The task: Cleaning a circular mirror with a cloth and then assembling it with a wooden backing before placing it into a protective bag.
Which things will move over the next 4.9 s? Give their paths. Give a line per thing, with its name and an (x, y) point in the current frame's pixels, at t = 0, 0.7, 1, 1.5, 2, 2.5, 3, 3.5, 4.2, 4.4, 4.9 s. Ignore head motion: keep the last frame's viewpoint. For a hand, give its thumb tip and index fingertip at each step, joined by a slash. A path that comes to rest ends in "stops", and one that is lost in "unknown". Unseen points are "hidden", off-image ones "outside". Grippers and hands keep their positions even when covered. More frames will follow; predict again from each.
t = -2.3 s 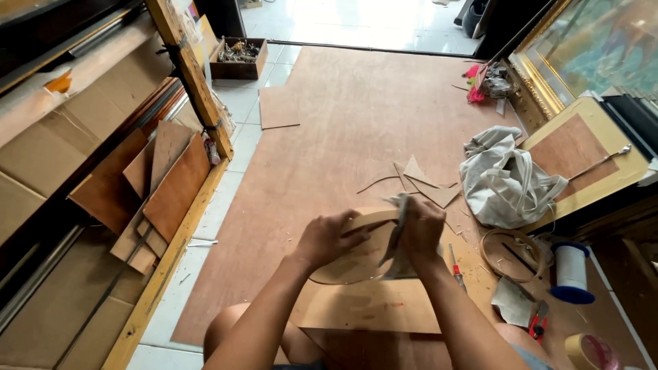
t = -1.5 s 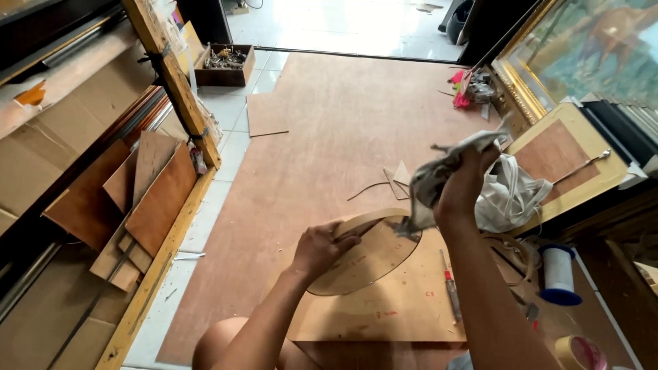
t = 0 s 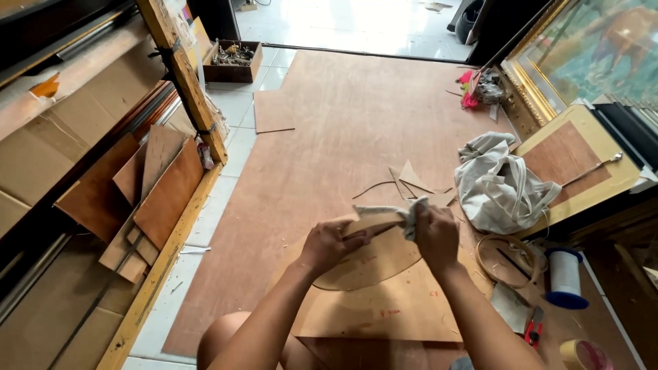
round mirror with wooden backing: (368, 255) (362, 254) (368, 257) (357, 253) (353, 255) (354, 265) (347, 261) (357, 256) (368, 222) (369, 233) (367, 238)
small grey cleaning cloth: hidden (436, 231) (400, 215) (426, 199) (423, 207) hidden (465, 316) (501, 308) stops
left hand: (367, 242)/(358, 232) (352, 248)/(342, 242) (372, 249)/(358, 242) (342, 240)/(335, 221) (343, 232)/(331, 227) (356, 238)/(343, 237) (304, 231)/(306, 242) (301, 239)/(302, 246) (318, 240)/(314, 231) (307, 229)/(307, 228) (310, 224)/(310, 235)
right hand: (414, 207)/(417, 226) (424, 210)/(418, 229) (378, 221)/(390, 233) (426, 220)/(416, 234) (423, 223)/(408, 233) (418, 216)/(405, 229) (453, 255)/(462, 254) (409, 249)/(407, 251) (416, 240)/(423, 226) (427, 223)/(426, 224) (421, 218)/(417, 220)

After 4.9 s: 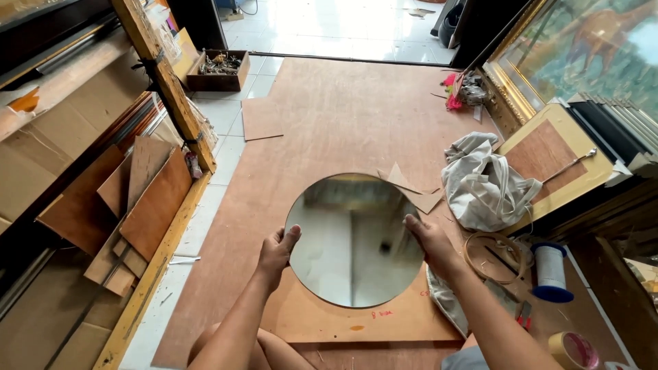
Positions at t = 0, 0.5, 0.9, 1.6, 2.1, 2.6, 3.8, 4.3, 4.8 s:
round mirror with wooden backing: (355, 241) (352, 229) (346, 222) (334, 224) (348, 242) (348, 264) (351, 266) (350, 266) (340, 257)
left hand: (297, 228)/(298, 239) (294, 231)/(302, 243) (303, 226)/(313, 218) (300, 236)/(307, 222) (298, 237)/(305, 232) (296, 251)/(298, 252) (310, 253)/(303, 257) (325, 224)/(319, 223) (448, 185)/(434, 183)
right hand: (407, 218)/(403, 221) (393, 234)/(403, 226) (386, 254)/(382, 239) (376, 246)/(375, 245) (395, 238)/(399, 231) (393, 257)/(395, 255) (400, 264)/(403, 264) (448, 241)/(448, 241) (511, 199)/(521, 197)

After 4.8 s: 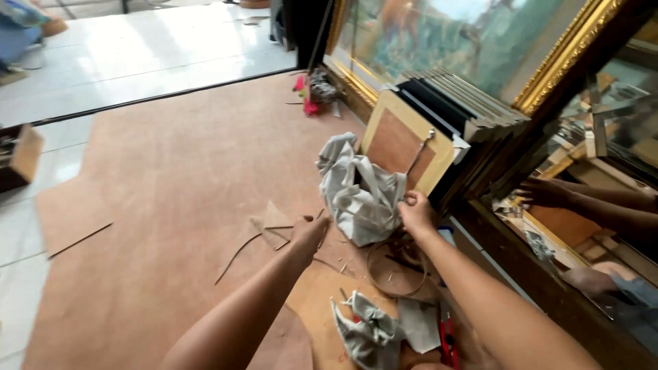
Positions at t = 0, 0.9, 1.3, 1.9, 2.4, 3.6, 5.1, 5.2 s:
white canvas bag of hardware: (362, 200) (383, 212) (382, 329) outside outside (361, 366) (366, 342) (364, 339)
left hand: (328, 222)/(315, 221) (354, 187)/(355, 189) (349, 280)/(347, 281) (317, 357)/outside outside outside outside outside
right hand: (398, 205)/(406, 196) (399, 180)/(396, 182) (398, 290)/(394, 291) (451, 338)/(453, 331) outside (360, 339)/(355, 321) (378, 335)/(371, 323) (381, 334)/(374, 319)

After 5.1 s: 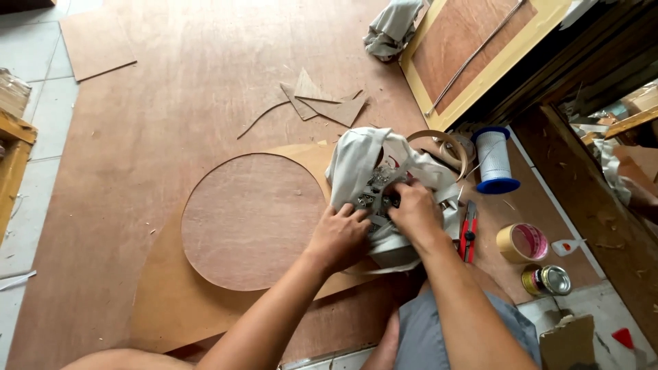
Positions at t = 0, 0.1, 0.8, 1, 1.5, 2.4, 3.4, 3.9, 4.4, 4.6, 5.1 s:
left hand: (365, 240)/(363, 232) (359, 240)/(355, 230) (351, 246)/(348, 246) (352, 246)/(346, 248) (360, 253)/(356, 250) (349, 248)/(348, 246) stops
right hand: (392, 207)/(387, 196) (395, 208)/(391, 195) (373, 223)/(362, 215) (372, 221)/(364, 219) (383, 220)/(376, 220) (382, 205)/(377, 204) (382, 199)/(391, 205) (373, 230)/(371, 229) (376, 205)/(385, 211) (375, 204)/(385, 211) (374, 230)/(372, 229)

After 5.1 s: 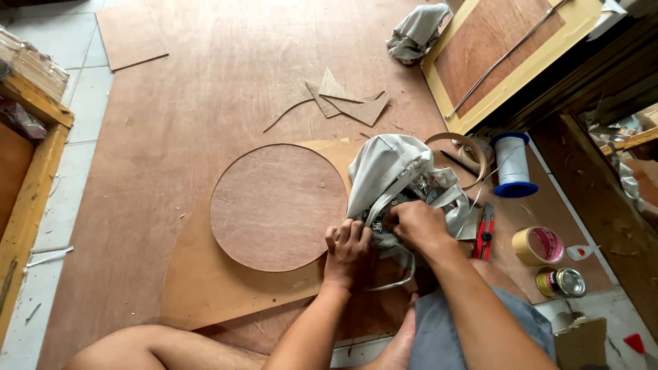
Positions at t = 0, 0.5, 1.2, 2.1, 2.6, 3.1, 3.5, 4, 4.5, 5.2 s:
white canvas bag of hardware: (401, 192) (401, 193) (400, 194) (402, 196) (395, 198) (396, 197) (396, 197) (392, 202) (399, 201) (422, 88)
left hand: (371, 244)/(367, 243) (371, 246)/(367, 243) (370, 246)/(367, 244) (369, 244)/(366, 243) (369, 246)/(366, 240) (369, 241)/(366, 240) (369, 240)/(366, 239) (367, 239)/(365, 237) (365, 187)/(359, 188) (403, 59)/(394, 66)
right hand: (391, 225)/(388, 225) (403, 201)/(400, 197) (394, 221)/(397, 218) (388, 211)/(388, 208) (422, 190)/(425, 201) (423, 194)/(395, 192) (422, 194)/(395, 190) (440, 184)/(427, 173) (452, 169)/(451, 174) (465, 73)/(467, 76)

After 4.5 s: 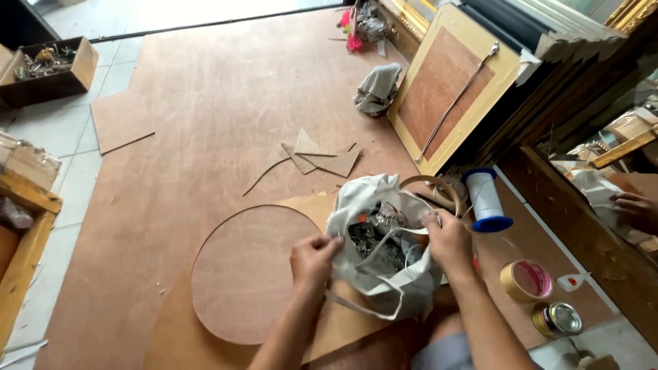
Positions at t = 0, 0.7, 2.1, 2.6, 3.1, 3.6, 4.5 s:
round mirror with wooden backing: (257, 273) (257, 273) (257, 273) (266, 273) (262, 268) (267, 268) (281, 263)
white canvas bag of hardware: (382, 245) (388, 135) (391, 141) stops
small metal ring hanger: hidden hidden hidden (199, 276) (197, 264) (204, 272) (218, 271)
left hand: (343, 237)/(339, 238) (362, 114)/(357, 120) (229, 267)/(228, 266) (197, 269)/(202, 271) (198, 264)/(199, 271) (204, 268)/(198, 274) (219, 268)/(214, 275)
right hand: (426, 208)/(427, 212) (422, 118)/(425, 120) (342, 274)/(335, 275) (330, 250)/(341, 250) (339, 261)/(349, 249) (329, 258)/(347, 243) (311, 295)/(319, 284)

